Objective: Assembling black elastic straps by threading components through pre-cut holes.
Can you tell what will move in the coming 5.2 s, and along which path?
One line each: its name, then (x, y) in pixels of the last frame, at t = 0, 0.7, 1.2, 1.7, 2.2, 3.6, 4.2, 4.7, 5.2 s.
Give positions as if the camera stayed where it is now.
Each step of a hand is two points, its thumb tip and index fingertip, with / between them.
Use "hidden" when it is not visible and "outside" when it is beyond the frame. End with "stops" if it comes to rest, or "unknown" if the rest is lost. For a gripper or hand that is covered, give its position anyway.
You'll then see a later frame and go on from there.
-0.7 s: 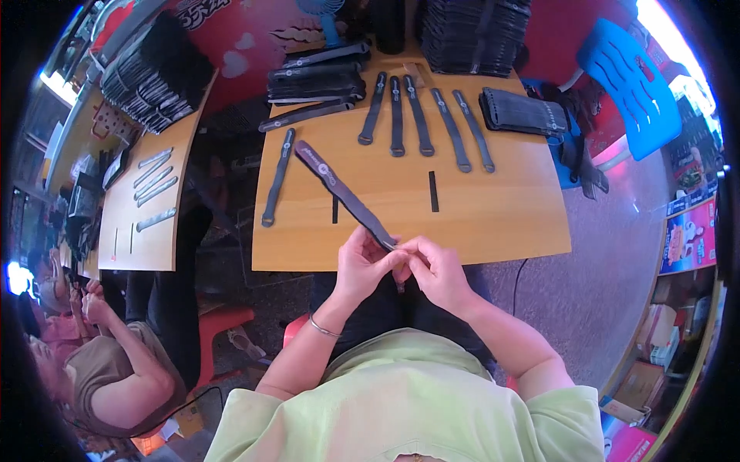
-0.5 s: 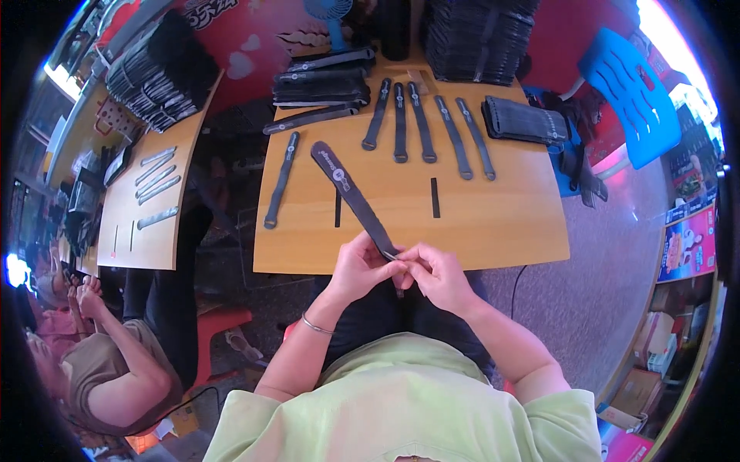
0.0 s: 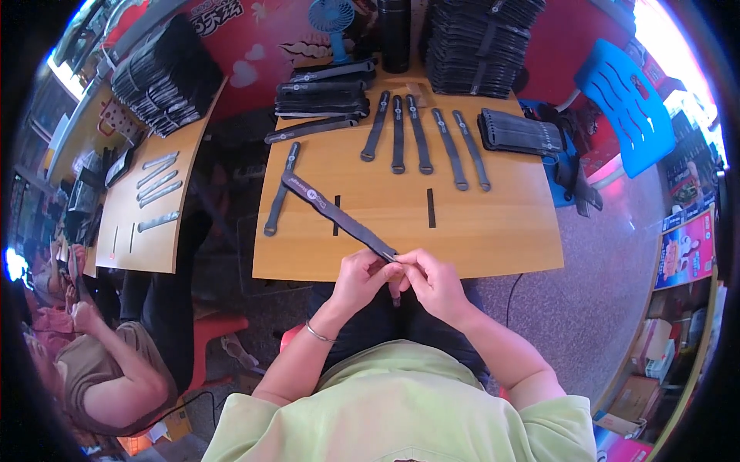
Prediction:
black strap with white logo: (338, 216) (342, 209) (344, 208) (357, 202) (390, 216) (311, 181) (313, 196) (307, 182) (307, 182)
black strap with white logo: hidden hidden hidden hidden hidden (224, 269) (231, 266) (275, 230) (342, 213)
thin wooden pick: hidden hidden hidden hidden (400, 264) hidden hidden (320, 184) (410, 248)
left hand: (400, 261)/(398, 260) (400, 265)/(391, 256) (396, 264)/(395, 260) (400, 265)/(395, 269) (389, 253)/(390, 236) (226, 281)/(249, 272) (234, 278)/(256, 262) (277, 246)/(299, 227) (350, 219)/(366, 205)
right hand: (410, 262)/(402, 257) (406, 269)/(396, 261) (409, 265)/(398, 256) (415, 256)/(412, 251) (426, 269)/(420, 259) (330, 192)/(321, 176) (314, 213)/(319, 188) (322, 197)/(322, 176) (419, 248)/(412, 222)

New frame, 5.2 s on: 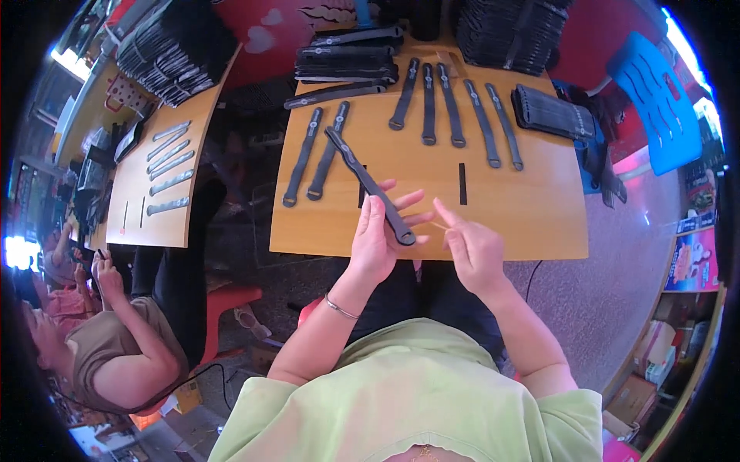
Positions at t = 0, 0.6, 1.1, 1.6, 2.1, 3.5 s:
black strap with white logo: (369, 185) (354, 183) (347, 189) (342, 214) (343, 223) (342, 206)
left hand: (378, 192)/(395, 177) (394, 212)/(394, 194) (399, 214)/(393, 196) (411, 221)/(399, 201) stops
right hand: (451, 227)/(444, 199) (438, 240)/(426, 220) (440, 242)/(426, 223) (445, 242)/(433, 216) (445, 241)/(433, 216) (440, 243)/(432, 225)

